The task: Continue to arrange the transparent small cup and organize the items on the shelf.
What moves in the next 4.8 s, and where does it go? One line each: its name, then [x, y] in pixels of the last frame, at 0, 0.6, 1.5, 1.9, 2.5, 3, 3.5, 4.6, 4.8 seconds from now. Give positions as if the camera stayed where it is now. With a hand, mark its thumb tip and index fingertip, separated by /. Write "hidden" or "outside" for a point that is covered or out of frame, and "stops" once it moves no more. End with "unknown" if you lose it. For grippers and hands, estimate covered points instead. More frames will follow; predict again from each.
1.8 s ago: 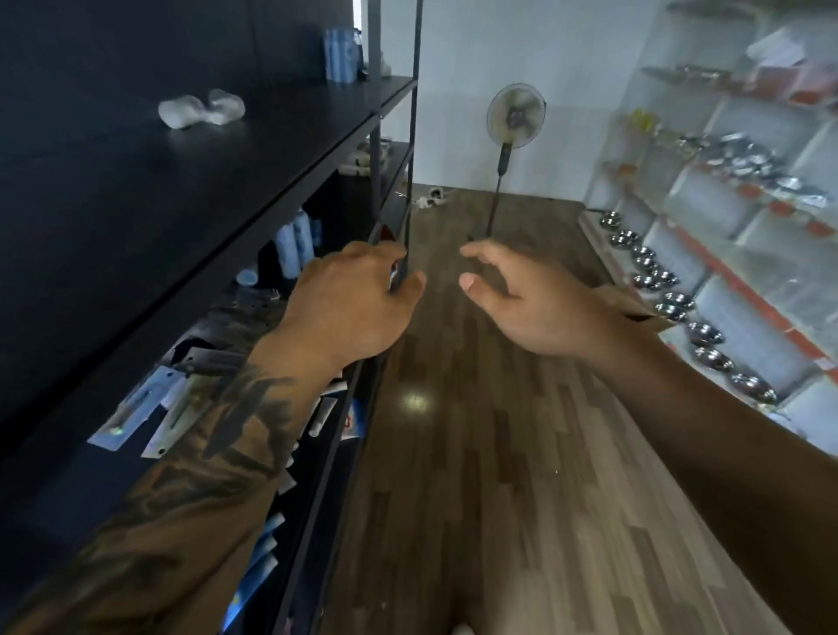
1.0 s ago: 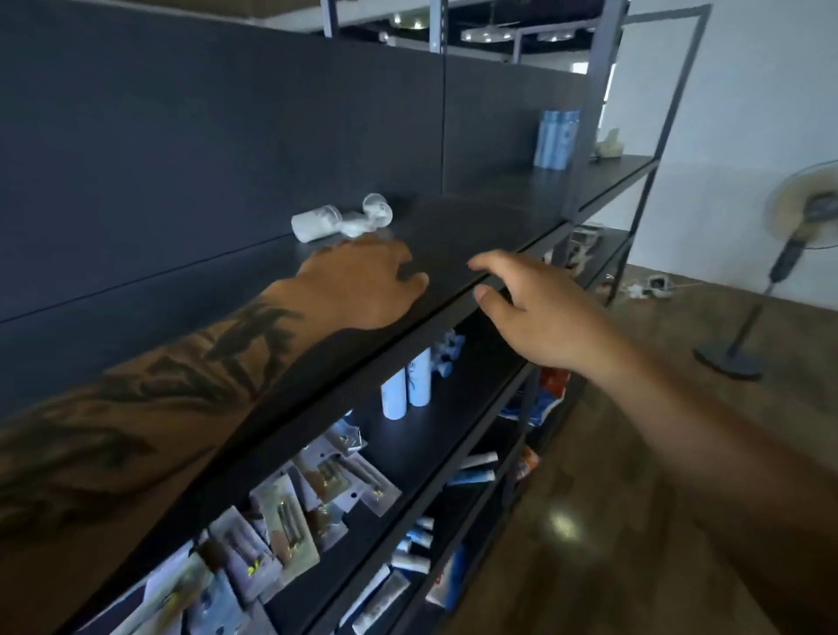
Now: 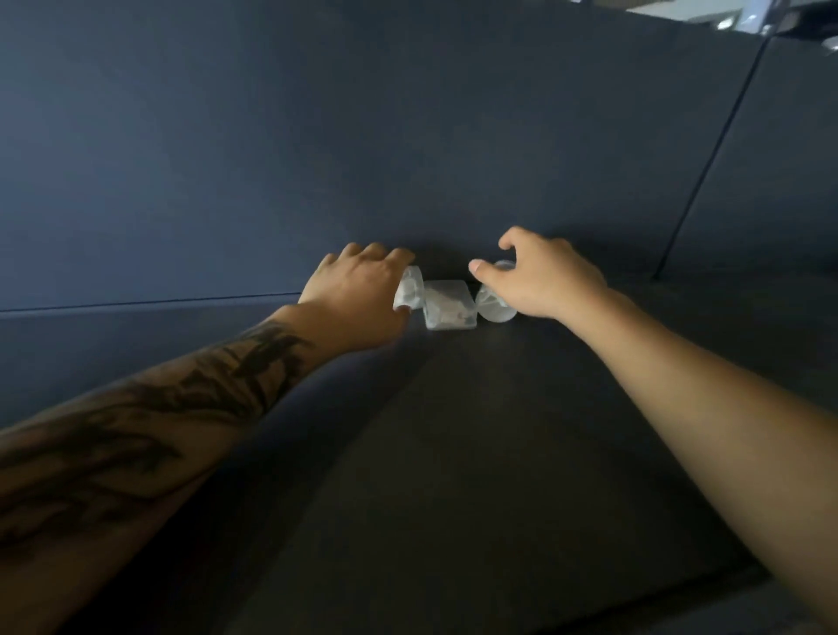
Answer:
small transparent cylindrical cup: [407, 288] [356, 328] outside hidden hidden hidden hidden hidden hidden
small transparent cylindrical cup: [496, 296] [496, 295] outside hidden hidden hidden hidden hidden hidden
left hand: [408, 307]/[411, 251] [375, 352]/[348, 297] outside unknown
right hand: [472, 258]/[501, 246] [467, 292]/[486, 272] outside unknown

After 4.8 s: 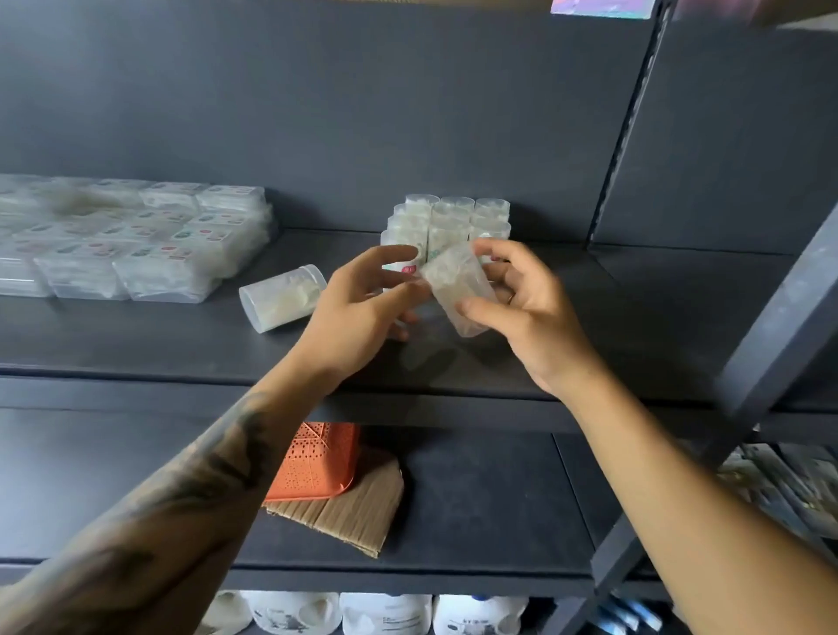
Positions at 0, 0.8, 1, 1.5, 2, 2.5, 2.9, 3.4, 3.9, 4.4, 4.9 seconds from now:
small transparent cylindrical cup: [283, 299] [283, 299] [283, 299] [283, 299] [283, 299] [283, 299] [283, 299] [283, 299] [283, 299] [308, 302] [292, 297]
small transparent cylindrical cup: [461, 289] [471, 285] [473, 281] [466, 276] [465, 281] [467, 269] [446, 280] [446, 271] stops
left hand: [423, 289]/[421, 258] [488, 332]/[466, 309] [480, 326]/[474, 303] [474, 321]/[465, 299] [470, 322]/[459, 300] [451, 335]/[431, 284] [433, 350]/[407, 347] [429, 347]/[409, 348] [428, 348]/[405, 348] [325, 309]/[312, 279] [296, 327]/[278, 288]
right hand: [460, 306]/[468, 253] [463, 266]/[483, 231] [480, 268]/[486, 240] [477, 272]/[482, 240] [469, 282]/[480, 244] [460, 274]/[473, 230] [442, 285]/[451, 242] [444, 286]/[450, 242] [463, 287]/[465, 245] [372, 317]/[376, 291] [317, 312]/[312, 266]

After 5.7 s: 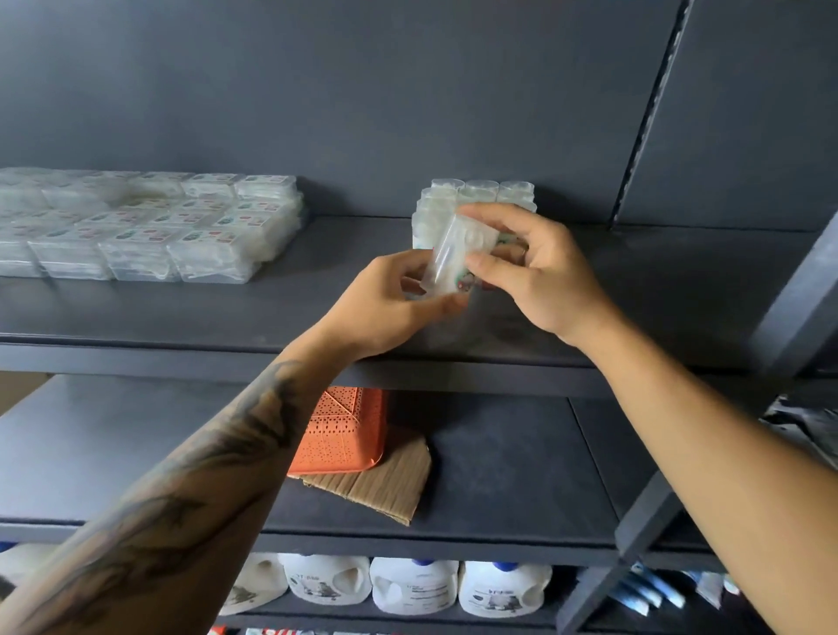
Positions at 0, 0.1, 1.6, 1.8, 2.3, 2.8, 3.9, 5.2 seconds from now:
small transparent cylindrical cup: [458, 255] [455, 258] [519, 252] [518, 250] stops
left hand: [466, 297]/[461, 285] [471, 304]/[458, 273] [479, 322]/[440, 302] [480, 322]/[441, 303] [476, 323]/[435, 307] [472, 325]/[436, 313] outside outside
right hand: [469, 256]/[458, 213] [461, 255]/[459, 219] [514, 272]/[527, 224] [515, 276]/[525, 222] [514, 274]/[523, 218] [529, 294]/[561, 227] outside outside

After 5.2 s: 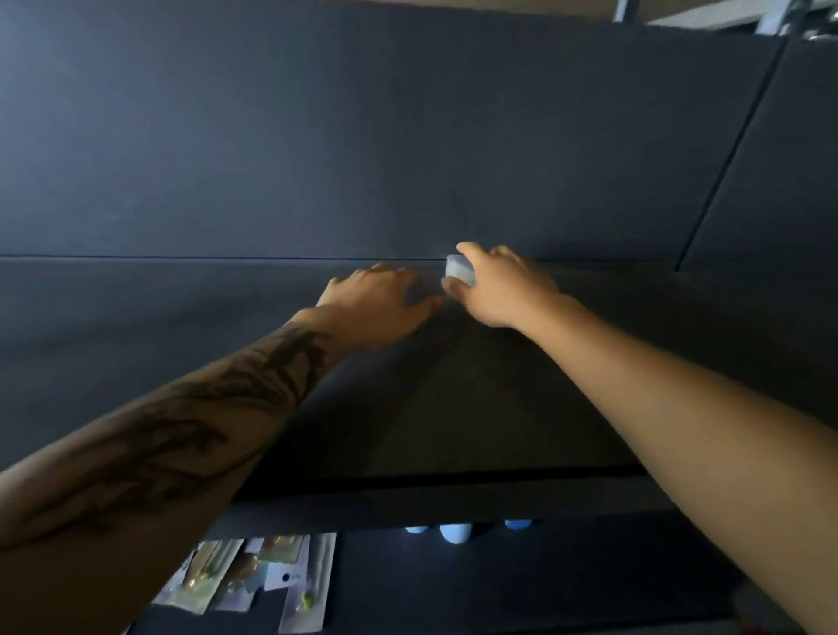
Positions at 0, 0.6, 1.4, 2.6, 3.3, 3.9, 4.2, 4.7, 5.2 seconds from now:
clear rectangular floss pick box: [460, 270] [421, 284] [292, 397] hidden hidden hidden hidden outside outside
left hand: [439, 296]/[428, 282] [403, 310]/[382, 269] [273, 423]/[257, 356] unknown
right hand: [441, 280]/[461, 250] [422, 295]/[422, 279] [292, 418]/[291, 382] unknown

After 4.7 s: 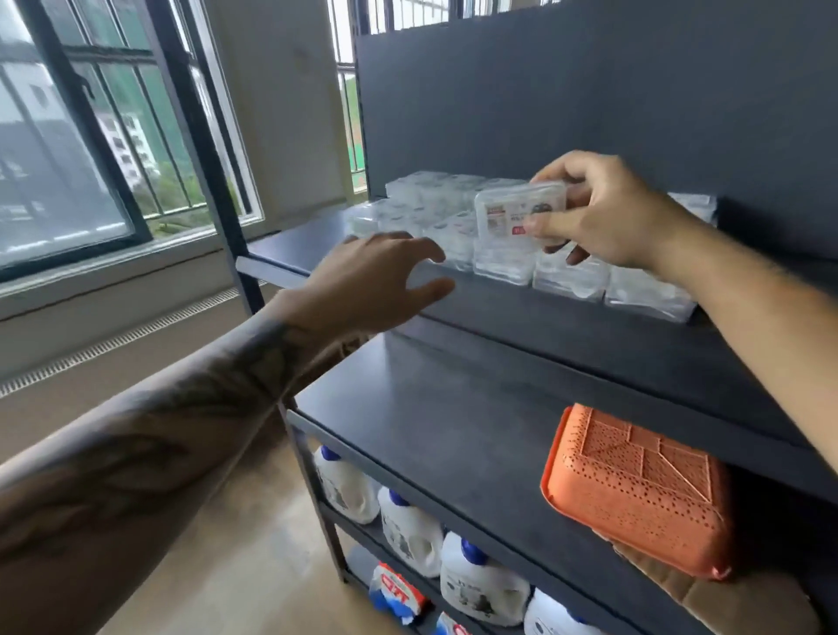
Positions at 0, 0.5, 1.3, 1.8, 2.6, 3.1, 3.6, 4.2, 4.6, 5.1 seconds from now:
clear rectangular floss pick box: [520, 213] [565, 187] [567, 146] [553, 184] [558, 201] [551, 203] [551, 202] hidden hidden hidden
left hand: [459, 278]/[446, 255] [536, 200]/[534, 144] [529, 164]/[532, 154] [522, 204]/[538, 133] [500, 199]/[510, 173] [492, 228]/[500, 211] [492, 228]/[499, 214] [543, 191]/[549, 189] [595, 205]/[594, 186] [610, 196]/[600, 191]
right hand: [520, 221]/[529, 191] [565, 192]/[575, 169] [553, 168]/[567, 147] [563, 171]/[562, 149] [543, 206]/[559, 188] [539, 207]/[551, 194] [540, 206]/[548, 194] [622, 190]/[627, 184] [679, 205]/[672, 193] [675, 207]/[670, 190]

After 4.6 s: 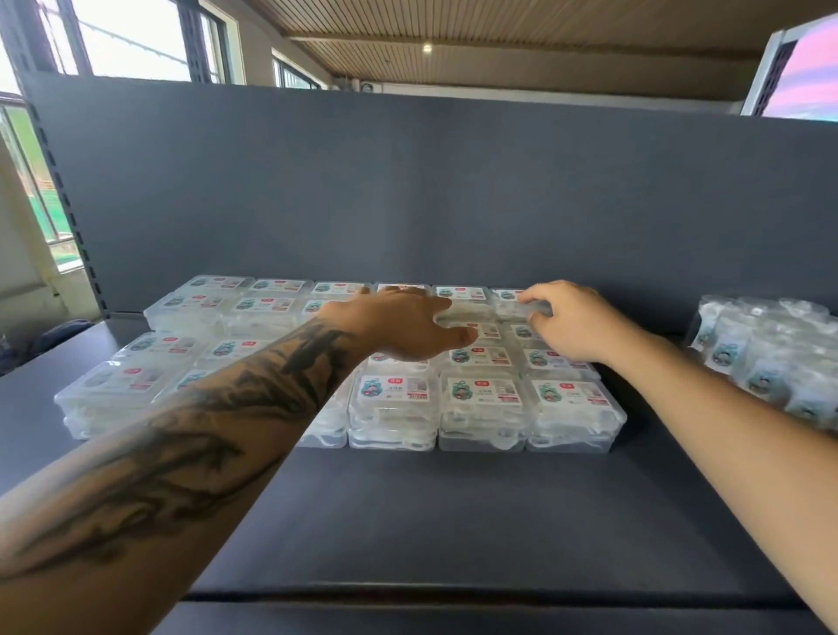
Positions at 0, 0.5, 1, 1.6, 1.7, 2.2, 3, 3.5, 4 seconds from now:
left hand: [477, 329]/[451, 295] [491, 319]/[459, 301] [310, 286]/[283, 280] [299, 288]/[272, 286] [302, 285]/[272, 287] [293, 292]/[274, 281] [244, 339]/[216, 295] [252, 339]/[221, 299] [340, 335]/[321, 297]
right hand: [536, 311]/[519, 295] [531, 312]/[515, 292] [454, 301]/[442, 288] [467, 305]/[445, 287] [466, 306]/[444, 288] [438, 294]/[414, 275] [286, 323]/[285, 301] [298, 324]/[291, 301] [418, 305]/[387, 276]

